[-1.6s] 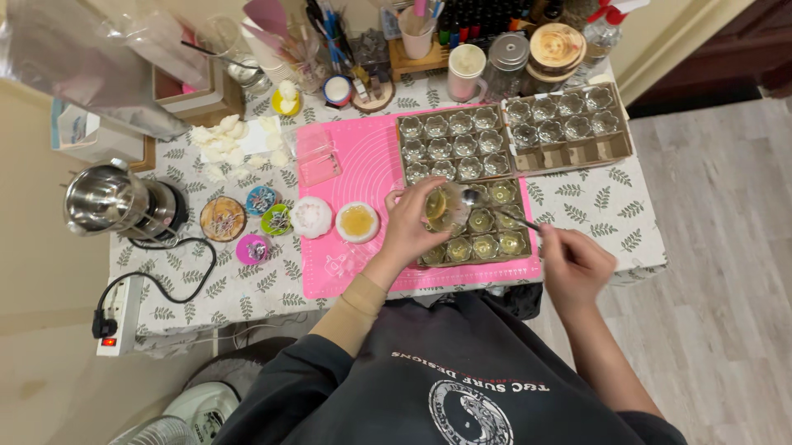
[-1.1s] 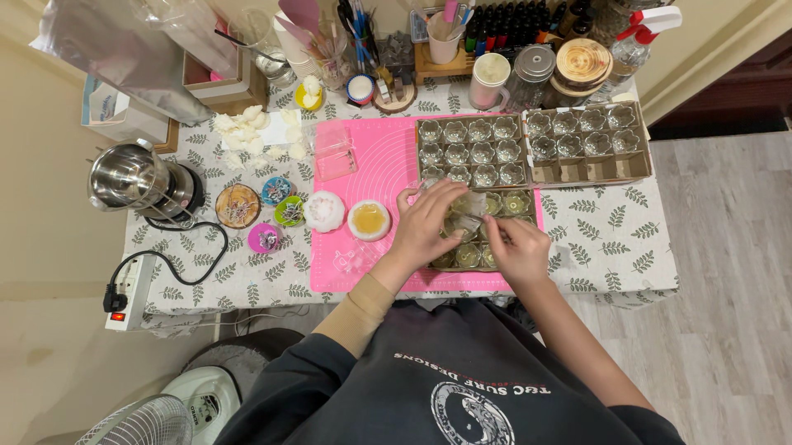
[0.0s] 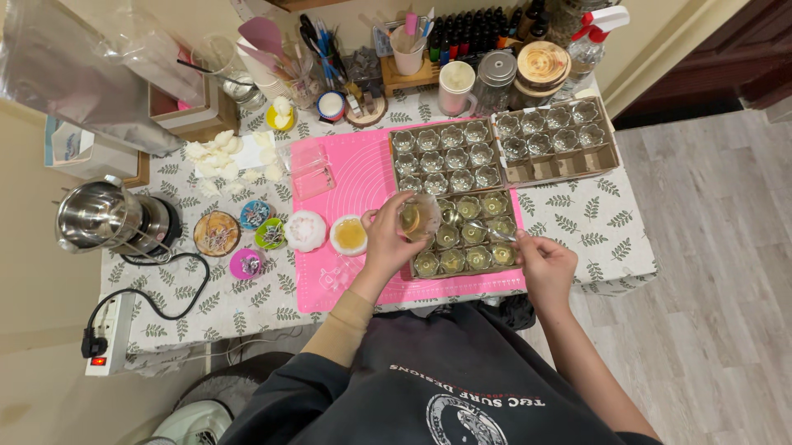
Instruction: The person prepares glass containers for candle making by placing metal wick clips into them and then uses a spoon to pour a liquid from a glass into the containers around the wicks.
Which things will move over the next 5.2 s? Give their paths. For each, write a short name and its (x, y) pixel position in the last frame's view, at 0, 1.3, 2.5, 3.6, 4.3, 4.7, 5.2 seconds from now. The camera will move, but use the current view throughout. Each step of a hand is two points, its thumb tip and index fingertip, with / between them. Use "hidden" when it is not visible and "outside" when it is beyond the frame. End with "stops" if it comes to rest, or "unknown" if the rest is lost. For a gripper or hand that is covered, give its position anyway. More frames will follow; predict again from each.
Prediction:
clear glass cup of yellow liquid: (418, 216) (405, 216) (431, 221) (401, 214) (389, 215) stops
long metal spoon: (495, 232) (515, 262) (453, 223) (459, 226) (489, 257) (484, 264) (492, 247)
left hand: (427, 241)/(410, 195) (418, 239)/(397, 193) (435, 243)/(425, 199) (410, 235)/(395, 194) (406, 235)/(381, 193) stops
right hand: (521, 234)/(513, 244) (540, 272)/(543, 275) (473, 225)/(477, 228) (495, 226)/(491, 238) (519, 265)/(517, 272) (506, 270)/(513, 272) (523, 252)/(529, 256)

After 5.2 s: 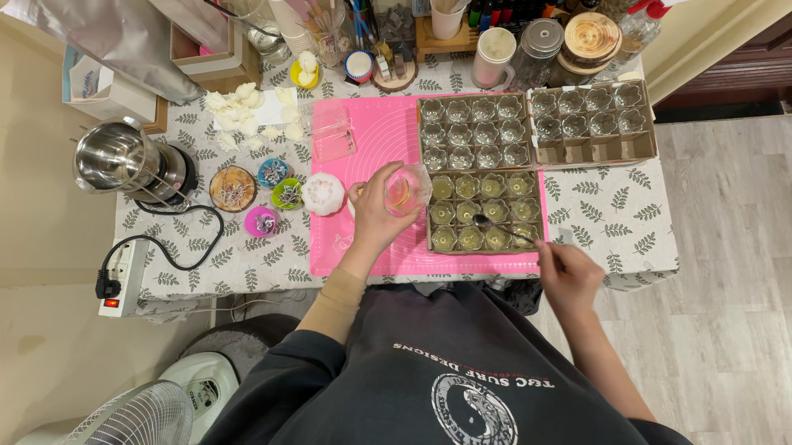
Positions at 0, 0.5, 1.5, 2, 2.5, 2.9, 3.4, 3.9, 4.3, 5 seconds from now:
clear glass cup of yellow liquid: (406, 190) (430, 194) (432, 199) (396, 190) (393, 190) (393, 191) (411, 190) (456, 197) (465, 193) (440, 187)
long metal spoon: (509, 232) (478, 205) (453, 203) (490, 220) (489, 243) (481, 241) (492, 227) (480, 196) (476, 196) (481, 188)
left hand: (420, 211)/(399, 166) (438, 216)/(425, 170) (432, 218)/(425, 178) (412, 212)/(387, 168) (409, 211)/(383, 167) (408, 212)/(383, 166) (424, 213)/(402, 167) (458, 219)/(453, 171) (461, 215)/(463, 171) (449, 210)/(433, 164)
right hand: (541, 240)/(546, 245) (516, 210)/(520, 216) (478, 199)/(473, 212) (513, 220)/(508, 230) (514, 243)/(515, 258) (501, 248)/(507, 250) (518, 237)/(524, 241) (503, 198)/(507, 206) (491, 192)/(498, 200) (518, 186)/(513, 203)

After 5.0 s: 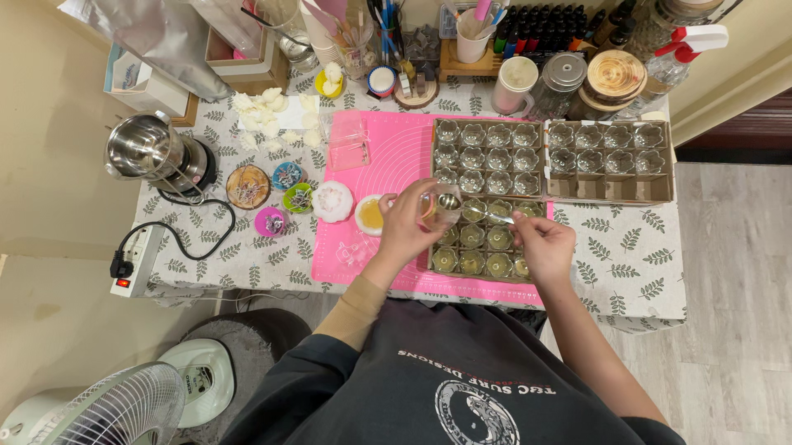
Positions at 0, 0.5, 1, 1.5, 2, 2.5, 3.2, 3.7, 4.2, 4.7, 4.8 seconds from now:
clear glass cup of yellow liquid: (439, 206) (414, 205) (412, 208) (417, 208) (451, 208) (477, 214) (468, 211) (449, 206) (439, 206) stops
long metal spoon: (481, 211) (525, 218) (524, 219) (520, 220) (526, 219) (490, 215) (495, 217) (554, 219) stops
left hand: (447, 230)/(434, 183) (428, 228)/(407, 181) (427, 230)/(405, 184) (430, 231)/(410, 185) (458, 233)/(448, 184) (472, 235)/(476, 193) (470, 232)/(467, 187) (461, 231)/(445, 181) (451, 234)/(434, 183) stops
right hand: (517, 214)/(511, 230) (558, 226)/(552, 235) (552, 226)/(551, 232) (543, 230)/(547, 234) (570, 229)/(568, 240) (504, 219)/(509, 227) (531, 220)/(523, 233) (594, 230)/(583, 241) (585, 237)/(577, 245) (575, 235)/(579, 241) (573, 236)/(576, 240)

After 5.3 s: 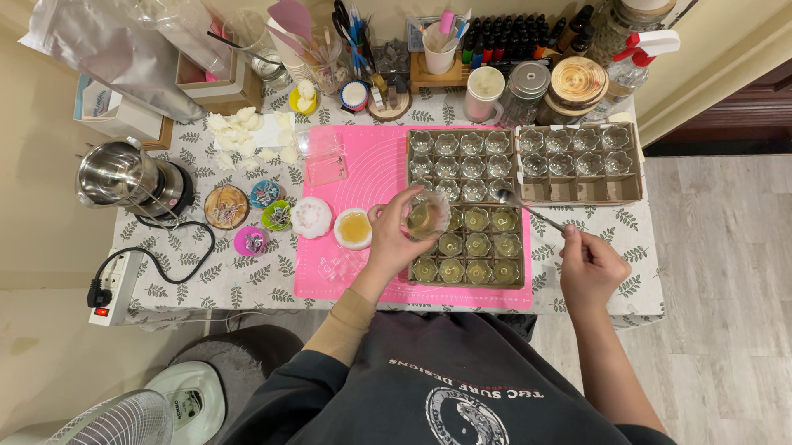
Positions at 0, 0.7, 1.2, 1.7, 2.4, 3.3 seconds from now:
clear glass cup of yellow liquid: (427, 215) (449, 216) (442, 215) (388, 211) (379, 222) (390, 222)
long metal spoon: (533, 213) (462, 218) (459, 223) (465, 225) (466, 234) (476, 227)
left hand: (438, 240)/(419, 191) (450, 236)/(445, 194) (443, 233)/(438, 194) (403, 234)/(377, 190) (397, 243)/(367, 202) (407, 243)/(380, 198)
right hand: (571, 226)/(569, 233) (474, 220)/(481, 229) (478, 221)/(474, 234) (502, 231)/(497, 242) (486, 240)/(488, 246) (511, 239)/(511, 243)

